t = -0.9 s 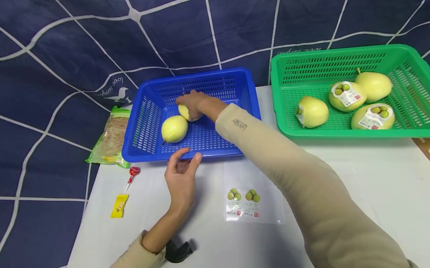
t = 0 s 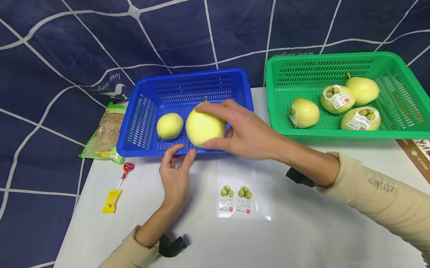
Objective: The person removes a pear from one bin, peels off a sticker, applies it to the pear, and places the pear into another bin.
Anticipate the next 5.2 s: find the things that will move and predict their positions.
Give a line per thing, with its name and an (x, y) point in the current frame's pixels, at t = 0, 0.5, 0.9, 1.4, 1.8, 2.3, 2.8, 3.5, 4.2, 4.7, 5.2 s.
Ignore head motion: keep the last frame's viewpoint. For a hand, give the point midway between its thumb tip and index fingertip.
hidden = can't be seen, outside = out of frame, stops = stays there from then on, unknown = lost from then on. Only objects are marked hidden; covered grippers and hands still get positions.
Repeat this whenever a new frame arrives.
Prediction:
yellow pear: (205, 127) (207, 170) (207, 179) (199, 193) (202, 200) (204, 210) (209, 207) (211, 205) (216, 204) stops
white pear-print sticker: (226, 199) (226, 199) (226, 199) (226, 199) (226, 199) (229, 198) (230, 197) (235, 197) (239, 196) (238, 195) (241, 194)
left hand: (186, 149) (179, 150) (196, 171) (193, 190) (195, 195) (197, 208) (203, 206) (207, 203) (212, 202) (215, 204) (216, 205)
right hand: (196, 129) (202, 177) (205, 187) (220, 188) (221, 199) (223, 200) (223, 195) (231, 192) (232, 195) (231, 193) (242, 191)

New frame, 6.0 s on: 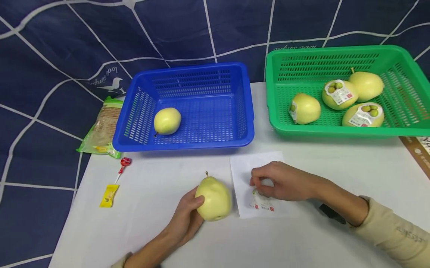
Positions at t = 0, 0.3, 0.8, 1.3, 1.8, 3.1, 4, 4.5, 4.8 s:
yellow pear: (213, 198) (220, 189) (229, 189) (231, 189) (237, 177) (242, 182) (238, 188) (241, 182) (243, 180)
white pear-print sticker: (254, 196) (250, 195) (251, 199) (254, 195) (257, 204) (252, 182) (240, 191) (242, 187) (243, 185)
left hand: (210, 195) (216, 183) (226, 183) (228, 182) (231, 163) (240, 177) (239, 182) (238, 177) (239, 176)
right hand: (258, 192) (256, 194) (258, 203) (259, 195) (260, 210) (245, 177) (237, 188) (241, 176) (242, 174)

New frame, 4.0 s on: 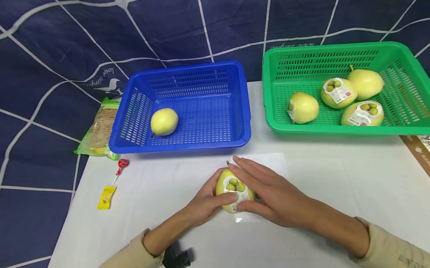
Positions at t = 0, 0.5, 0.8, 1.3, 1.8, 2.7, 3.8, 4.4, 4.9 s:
yellow pear: (234, 190) (236, 183) (238, 181) (243, 184) (256, 184) (348, 96) (329, 114) stops
white pear-print sticker: (236, 193) (237, 189) (239, 187) (242, 189) (259, 188) (346, 96) (320, 114) (323, 110) (323, 110)
left hand: (236, 183) (235, 178) (235, 177) (237, 179) (217, 164) (167, 145) stops
right hand: (232, 189) (236, 177) (238, 175) (239, 178) (258, 174) (358, 83) (327, 94) (183, 95) (154, 125)

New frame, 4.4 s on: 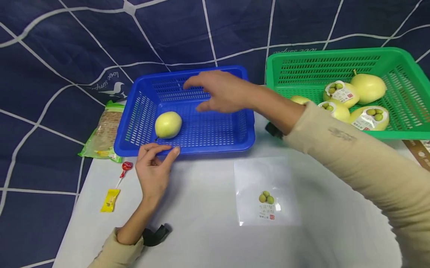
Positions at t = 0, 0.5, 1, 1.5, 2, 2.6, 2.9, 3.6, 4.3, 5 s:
yellow pear with dark stem: (168, 125) (168, 127) (169, 127) (181, 120) (199, 145) (213, 178) (219, 190) (237, 195) stops
white pear-print sticker: (267, 205) (267, 205) (267, 205) (267, 205) (267, 205) (267, 205) (267, 205) (267, 205) (274, 200) (280, 190)
left hand: (170, 149) (170, 150) (171, 150) (171, 149) (168, 150) (201, 174) (210, 184) (230, 189) stops
right hand: (189, 98) (158, 128) (162, 130) (173, 120) (194, 141) (210, 176) (232, 176) (260, 210) (267, 214) (278, 198)

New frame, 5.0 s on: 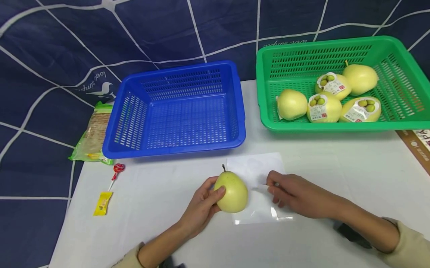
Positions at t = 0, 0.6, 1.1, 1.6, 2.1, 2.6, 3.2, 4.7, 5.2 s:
white pear-print sticker: (264, 190) (262, 183) (267, 177) (262, 180) (264, 177) (279, 156) (239, 180) (238, 197) (242, 196)
left hand: (224, 186) (226, 187) (226, 187) (220, 176) (226, 182) (224, 178) (227, 181) (232, 187) (234, 192)
right hand: (270, 195) (273, 186) (278, 179) (270, 186) (274, 180) (292, 160) (246, 192) (239, 182) (237, 185)

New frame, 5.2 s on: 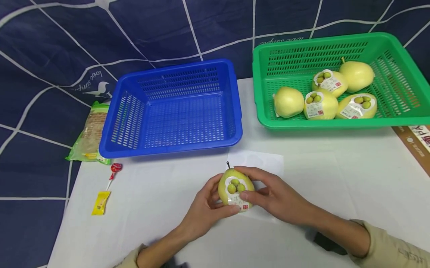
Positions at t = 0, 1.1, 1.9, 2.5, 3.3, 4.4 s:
yellow pear with dark stem: (236, 190) (237, 190) (242, 190) (278, 158) (314, 63) (295, 76)
white pear-print sticker: (236, 194) (237, 192) (242, 189) (281, 159) (310, 55) (288, 74)
left hand: (231, 190) (229, 188) (232, 183) (156, 147) (160, 149) (159, 148)
right hand: (234, 183) (237, 180) (240, 184) (284, 157) (316, 47) (288, 69)

